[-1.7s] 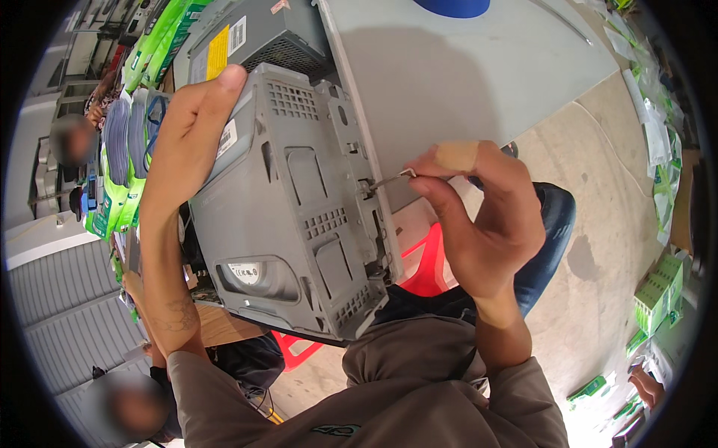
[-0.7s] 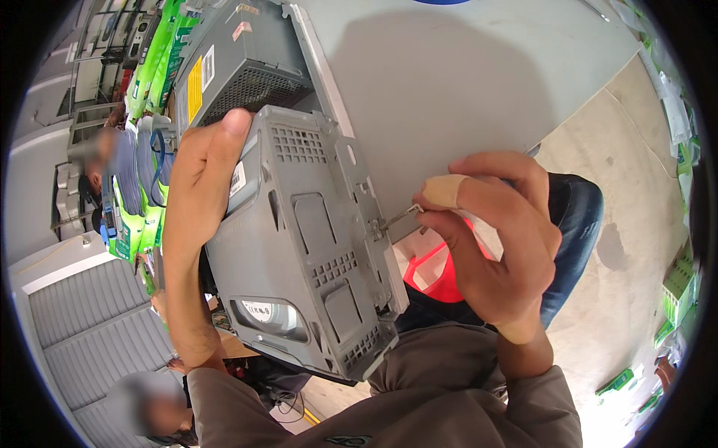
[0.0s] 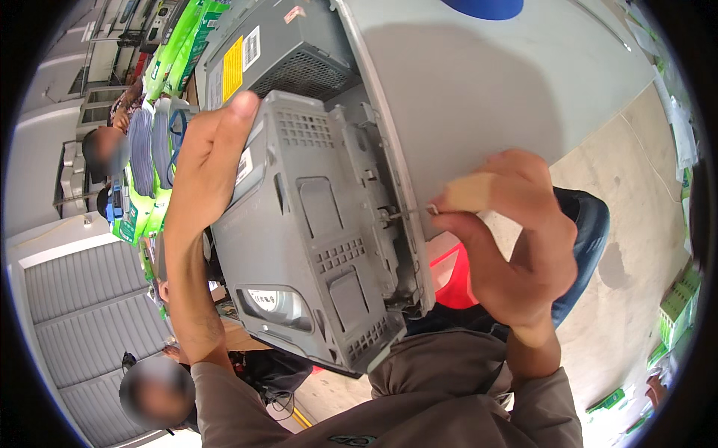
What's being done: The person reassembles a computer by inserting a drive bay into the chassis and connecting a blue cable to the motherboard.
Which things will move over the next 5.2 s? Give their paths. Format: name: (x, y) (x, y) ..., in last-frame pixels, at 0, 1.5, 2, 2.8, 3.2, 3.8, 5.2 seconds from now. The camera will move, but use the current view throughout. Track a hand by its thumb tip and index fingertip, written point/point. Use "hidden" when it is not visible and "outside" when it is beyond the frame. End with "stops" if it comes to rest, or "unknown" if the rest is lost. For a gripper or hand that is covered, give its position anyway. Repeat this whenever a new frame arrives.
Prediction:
gray metal drive bay with optical drive: (307, 233) (292, 260) (311, 233) (308, 238) (304, 225) (319, 228) (288, 245)
left hand: (240, 94)/(228, 145) (186, 107)/(234, 131) (252, 93)/(239, 147) (188, 77)/(264, 90) (210, 90)/(273, 101) (293, 115)/(302, 106) (220, 140)/(279, 94)
right hand: (446, 216)/(476, 195) (377, 224)/(359, 101) (454, 138)/(460, 73) (514, 61)/(512, 46) (516, 63)/(514, 42) (512, 67)/(511, 48) (373, 350)/(287, 335)

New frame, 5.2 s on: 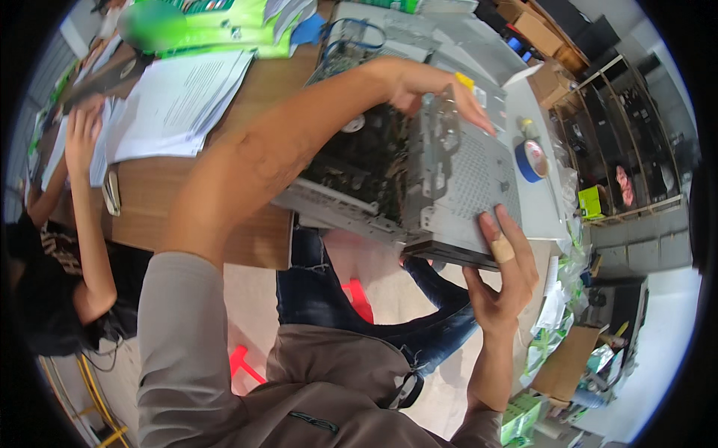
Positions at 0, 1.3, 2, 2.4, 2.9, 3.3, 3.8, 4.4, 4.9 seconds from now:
gray metal drive bay with optical drive: (460, 185) (449, 193) (444, 191) (444, 190) (442, 190) (442, 191) (460, 189) (457, 188) (464, 190)
left hand: (485, 124)/(494, 136) (520, 40)/(510, 67) (490, 146)/(457, 134) (488, 142)/(458, 139) (489, 141)/(460, 140) (488, 134)/(465, 139) (518, 122)/(496, 134) (498, 139)/(475, 140) (520, 120)/(496, 142)
right hand: (466, 266)/(484, 222) (449, 269)/(523, 228) (445, 266)/(513, 228) (438, 264)/(509, 226) (438, 265)/(505, 225) (437, 268)/(505, 223) (452, 268)/(517, 244) (447, 259)/(512, 229) (496, 270)/(533, 244)

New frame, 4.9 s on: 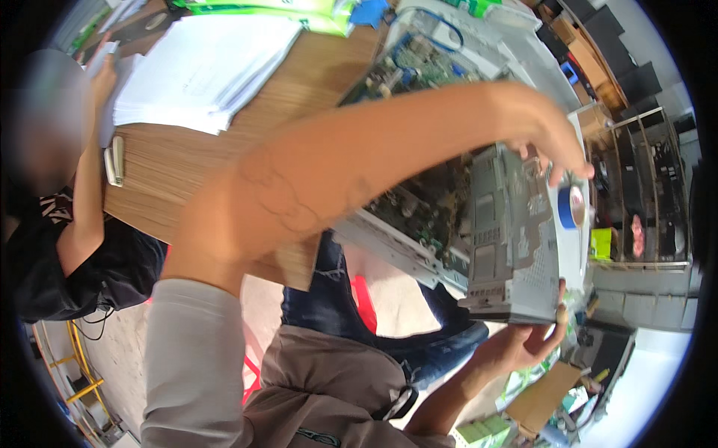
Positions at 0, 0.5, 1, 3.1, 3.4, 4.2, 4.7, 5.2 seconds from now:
gray metal drive bay with optical drive: (514, 235) (498, 229) (497, 231) (484, 232) (487, 232) (503, 235) (516, 246) (508, 241)
left hand: (587, 180)/(553, 190) (554, 185)/(531, 182) (548, 186)/(527, 181) (550, 179)/(519, 176) (551, 177)/(518, 174) (531, 148)/(511, 149) (541, 118)/(531, 125) (557, 107)/(556, 117)
right hand: (528, 330)/(561, 304) (484, 309)/(542, 285) (485, 312)/(541, 288) unknown

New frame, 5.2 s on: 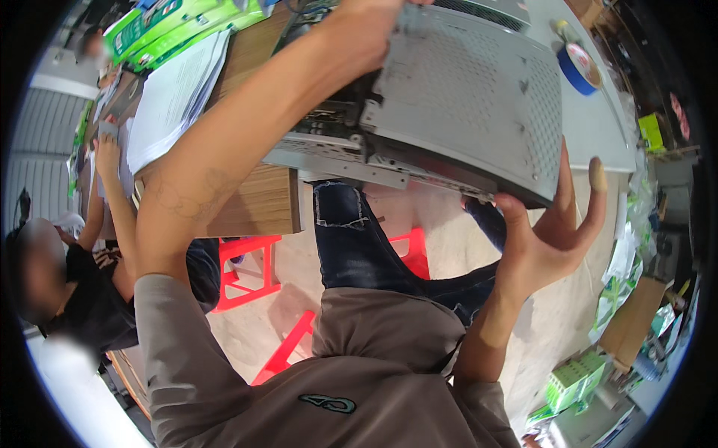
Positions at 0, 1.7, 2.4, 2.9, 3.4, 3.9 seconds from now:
gray metal drive bay with optical drive: (466, 101) (475, 113) (458, 111) (453, 105) (475, 108) (456, 103)
right hand: (488, 189)/(593, 159) (522, 192)/(598, 178) (506, 191)/(594, 167) (511, 190)/(594, 164) (511, 194)/(599, 167) (516, 195)/(591, 169)

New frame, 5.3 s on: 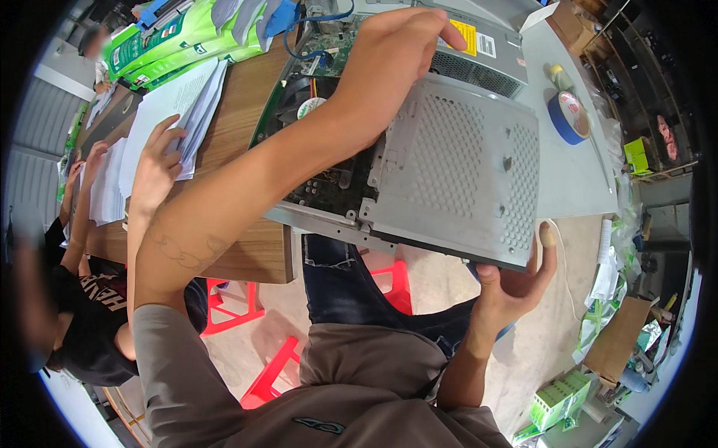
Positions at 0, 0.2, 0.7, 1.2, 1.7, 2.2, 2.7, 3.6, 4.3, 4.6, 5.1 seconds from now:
gray metal drive bay with optical drive: (458, 170) (453, 172) (555, 151) (603, 162) (563, 126) (544, 128) (453, 155) (426, 180) (452, 174) stops
left hand: (439, 17)/(457, 57) (423, 11)/(443, 38) outside outside/(524, 0) outside/(492, 44) outside/(482, 31) (465, 37)/(466, 69) outside (415, 75)/(402, 80) (413, 80)/(391, 95) (431, 92)/(407, 95)
right hand: (476, 262)/(546, 228) (488, 251)/(553, 234) (597, 280)/(604, 216) (609, 253)/(678, 257) (553, 210)/(682, 190) (538, 206)/(672, 168) (449, 232)/(434, 167) (465, 246)/(546, 158) (524, 144)/(531, 118) (526, 152)/(534, 120) (541, 161)/(542, 118)

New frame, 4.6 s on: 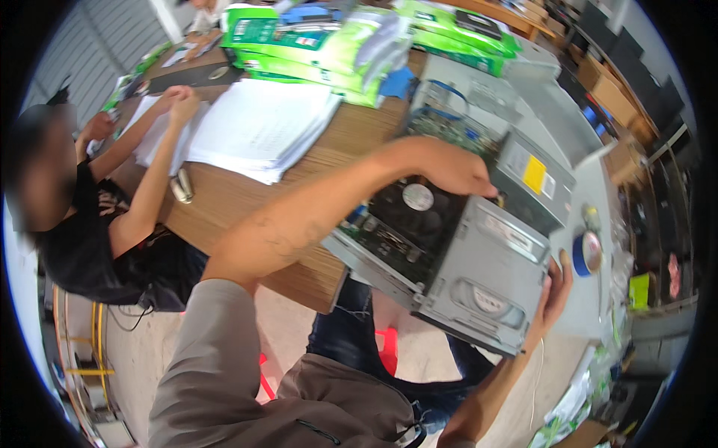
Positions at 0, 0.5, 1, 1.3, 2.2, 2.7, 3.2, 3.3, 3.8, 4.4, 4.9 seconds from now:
gray metal drive bay with optical drive: (488, 274) (492, 276) (484, 281) (516, 277) (494, 267) (490, 265) (553, 268) (562, 274) (559, 254) stops
left hand: (494, 195)/(470, 196) (505, 212)/(481, 201) (507, 212)/(472, 203) (541, 194)/(504, 187) (524, 122)/(528, 196) (541, 155)/(534, 220) (543, 141)/(552, 191) (550, 140)/(568, 194) (563, 169)/(552, 195) (563, 173)/(552, 198) (561, 172)/(556, 187)
right hand: (550, 277)/(564, 254) (559, 287)/(570, 253) (460, 357)/(542, 335) (488, 349)/(577, 353) (498, 330)/(520, 293) (486, 342)/(512, 281) (509, 332)/(584, 310) (540, 337)/(599, 320) (597, 321)/(600, 293) (596, 321)/(610, 306) (610, 317)/(628, 300)

